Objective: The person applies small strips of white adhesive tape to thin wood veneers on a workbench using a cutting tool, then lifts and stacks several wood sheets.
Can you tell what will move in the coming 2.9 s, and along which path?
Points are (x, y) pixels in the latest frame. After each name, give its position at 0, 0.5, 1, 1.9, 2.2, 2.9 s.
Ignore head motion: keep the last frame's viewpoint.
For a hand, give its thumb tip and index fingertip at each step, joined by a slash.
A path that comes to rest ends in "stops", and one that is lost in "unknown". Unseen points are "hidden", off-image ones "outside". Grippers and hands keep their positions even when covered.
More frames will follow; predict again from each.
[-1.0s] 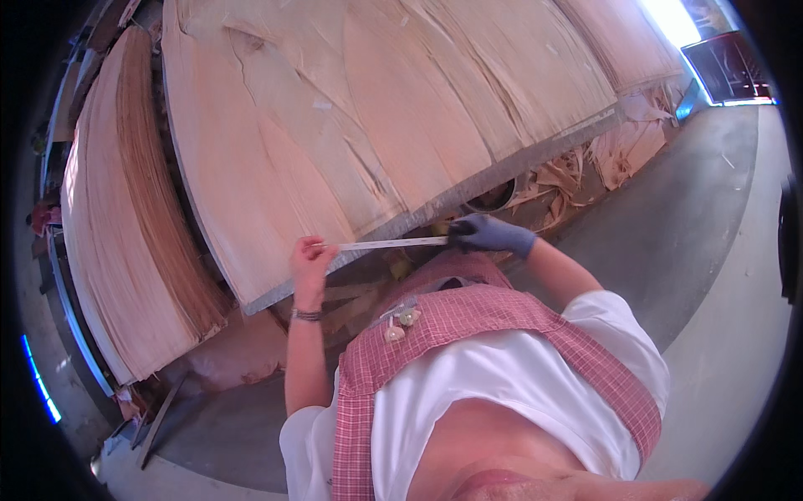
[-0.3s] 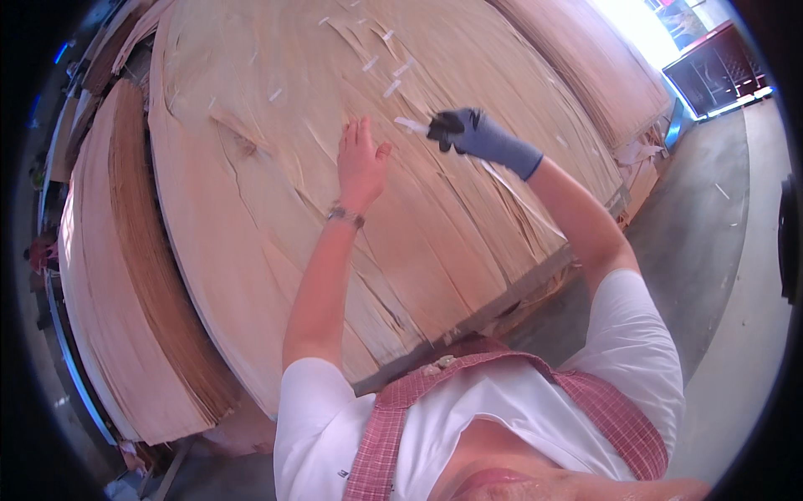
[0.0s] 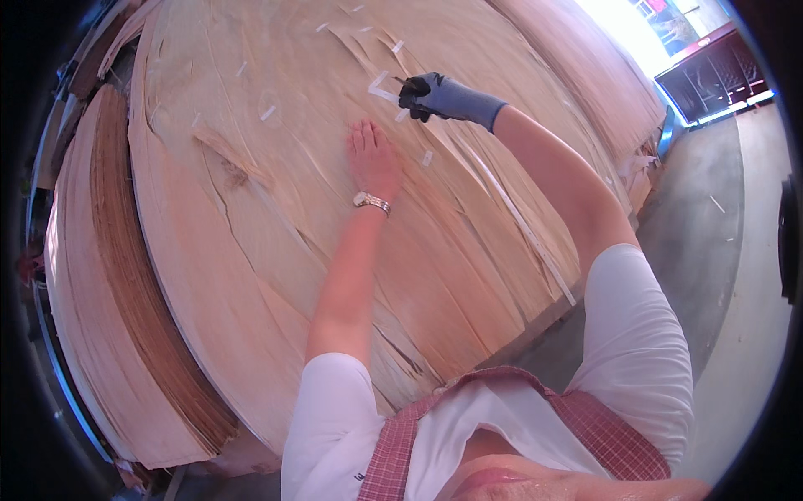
small cutting tool: (403, 83) (361, 88) (446, 100) (432, 149) (388, 190) (590, 190)
long white tape strip: (504, 200) (459, 168) (492, 192) (519, 241) (453, 229) (562, 261)
left hand: (389, 141)/(373, 121) (388, 128)/(368, 111) (375, 128)/(364, 106) (438, 200)/(432, 177) (358, 237)/(346, 219) (441, 219)/(433, 192)
right hand: (404, 103)/(407, 105) (361, 108)/(374, 100) (449, 114)/(449, 111) (450, 164)/(451, 156) (393, 213)/(395, 214) (573, 201)/(561, 198)

